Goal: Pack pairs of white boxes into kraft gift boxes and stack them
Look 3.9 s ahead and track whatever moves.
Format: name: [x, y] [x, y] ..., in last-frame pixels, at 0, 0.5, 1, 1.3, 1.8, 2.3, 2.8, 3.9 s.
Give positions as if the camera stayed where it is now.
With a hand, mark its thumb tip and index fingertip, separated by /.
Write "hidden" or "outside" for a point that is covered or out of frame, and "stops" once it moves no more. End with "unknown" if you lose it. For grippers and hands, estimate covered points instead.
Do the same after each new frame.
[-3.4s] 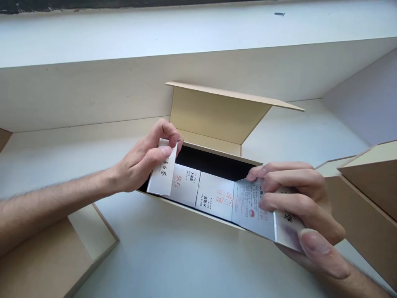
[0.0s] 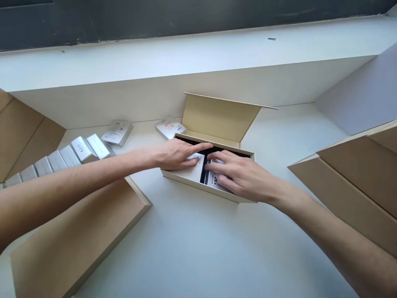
kraft gift box with hinged lid: [211, 153] [211, 153] [209, 168] [211, 160] [211, 175] [92, 141] [91, 188] outside
closed kraft gift box: [78, 240] [78, 240] [78, 240] [78, 240] [78, 240] [78, 240] [109, 225] outside
small white printed box: [190, 167] [176, 177] hidden hidden hidden hidden hidden hidden
small white printed box: [220, 175] [236, 199] hidden hidden hidden hidden hidden hidden
left hand: [196, 160]/[208, 146] [106, 182]/[115, 145] [5, 292]/outside [36, 257]/[52, 218] [184, 239]/[163, 174] unknown
right hand: [217, 171]/[208, 172] [243, 120]/[246, 98] [285, 208]/[258, 188] [249, 157]/[244, 150] [249, 169]/[242, 149] [61, 137]/[71, 103] [87, 205]/[105, 180] outside

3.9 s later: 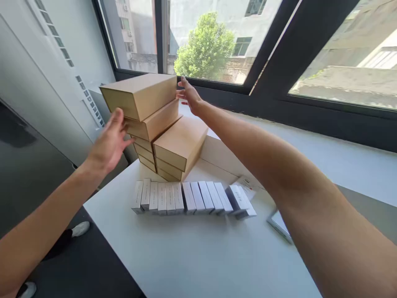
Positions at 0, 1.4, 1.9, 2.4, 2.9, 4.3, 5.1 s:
long row of white boxes: [189, 198] outside outside outside outside outside outside
left hand: [115, 111]/[124, 102] [246, 267]/[226, 224] [213, 257]/[207, 241] [246, 282]/[234, 239] [240, 277]/[226, 233] [218, 228]/[227, 198] [218, 236]/[227, 205]
right hand: [179, 71]/[174, 84] outside outside outside outside [319, 265]/[331, 268] [233, 240]/[232, 213]

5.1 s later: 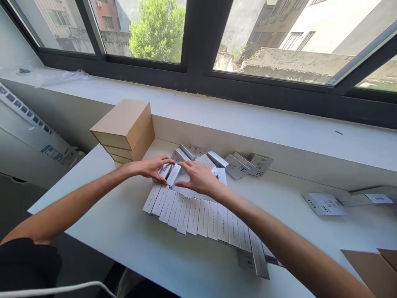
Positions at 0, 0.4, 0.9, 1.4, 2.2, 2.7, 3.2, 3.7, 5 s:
bunch of upright white boxes: [169, 173] [169, 172] [168, 171] [162, 169] [169, 172] [166, 172] [166, 171] [171, 171] [180, 177]
small white box: [181, 154] [181, 154] [181, 154] [181, 154] [181, 154] [181, 154] [191, 168] [185, 174] [191, 180]
left hand: [167, 186]/[175, 164] [168, 186]/[176, 162] [169, 184]/[175, 160] [162, 181]/[168, 157] [168, 186]/[176, 160] [163, 183]/[172, 163] [163, 181]/[169, 162] [164, 180]/[173, 161] [204, 165]/[203, 153]
right hand: [176, 185]/[178, 168] [173, 180]/[174, 165] [171, 185]/[173, 169] [171, 182]/[172, 168] [174, 162]/[172, 162] [181, 157]/[181, 146] [187, 160]/[189, 159] [176, 159]/[183, 166] [212, 165]/[217, 164]

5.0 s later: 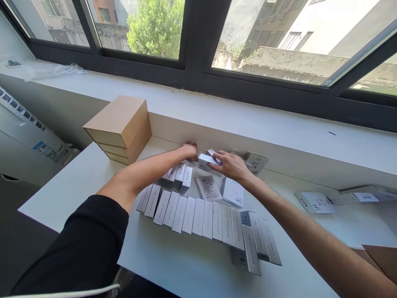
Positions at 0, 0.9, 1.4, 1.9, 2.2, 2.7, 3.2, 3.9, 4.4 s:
bunch of upright white boxes: [176, 175] [174, 171] [173, 171] [177, 173] [177, 173] [180, 173] [182, 173] [183, 176] [191, 177]
small white box: [208, 188] [210, 188] [212, 175] [208, 174] stops
small white box: [209, 163] [198, 177] stops
small white box: [233, 193] [233, 193] [233, 193] [236, 196] [230, 188] [213, 178] stops
small white box: [229, 173] [229, 173] [229, 173] [229, 173] [229, 173] [225, 167] [231, 172] [219, 180] [219, 180]
small white box: [241, 168] [241, 168] [241, 168] [241, 168] [241, 168] [241, 168] [238, 170] [235, 171] [232, 186]
left hand: [200, 164]/[199, 151] [151, 174]/[158, 153] [153, 174]/[157, 155] [155, 176]/[160, 158] stops
right hand: [208, 164]/[213, 162] [213, 192]/[206, 180] [210, 175]/[210, 174] [228, 198]/[229, 182] [226, 190]/[227, 180] [222, 164]/[219, 165] [226, 165]/[228, 167] [237, 171]/[239, 163] [255, 156]/[249, 158]

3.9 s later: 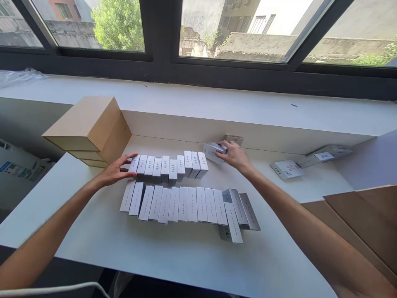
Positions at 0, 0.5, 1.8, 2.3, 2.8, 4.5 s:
bunch of upright white boxes: [167, 166] [175, 166] [178, 167] [179, 165] [182, 152] [175, 154]
small white box: [188, 161] [188, 161] [190, 162] [188, 160] [190, 147] hidden
small white box: [181, 166] [181, 166] [181, 167] [180, 164] [183, 151] hidden
small white box: [195, 163] [195, 163] [197, 164] [195, 161] [196, 148] hidden
small white box: [202, 164] [202, 164] [203, 164] [202, 162] [202, 150] hidden
small white box: [215, 152] [215, 167] [216, 169] [213, 167] [213, 154] hidden
small white box: [233, 141] [230, 146] [230, 170] [226, 169] [224, 156] hidden
small white box: [287, 170] [287, 170] [287, 170] [287, 170] [287, 170] [227, 155]
left hand: [138, 172]/[139, 154] [138, 172]/[139, 154] [137, 177]/[138, 156] [142, 172]/[141, 154] [136, 144]/[129, 140] [140, 164]/[137, 156]
right hand: [217, 152]/[219, 144] [230, 135]/[226, 138] [225, 178]/[217, 156] [220, 175]/[215, 159] [227, 157]/[225, 152] [226, 155]/[226, 149]

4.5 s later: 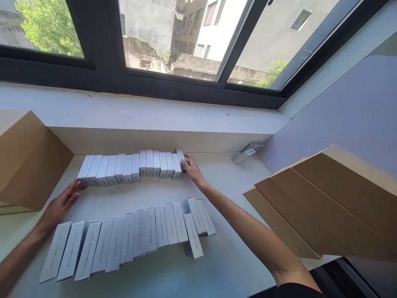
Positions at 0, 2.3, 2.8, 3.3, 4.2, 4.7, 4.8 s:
bunch of upright white boxes: [131, 166] hidden hidden hidden [145, 155] [146, 152] [143, 152]
small white box: [181, 160] [190, 168] [190, 168] [190, 168] [182, 152] [182, 149] [180, 149]
small white box: [246, 155] [258, 147] [246, 150] [200, 167] [188, 151] [187, 148] [185, 148]
right hand: [181, 160]/[181, 154] [253, 144]/[260, 145] [244, 148]/[249, 149] [200, 173]/[201, 169] [180, 161]/[180, 150] [150, 169]/[143, 167] [155, 171]/[148, 171]

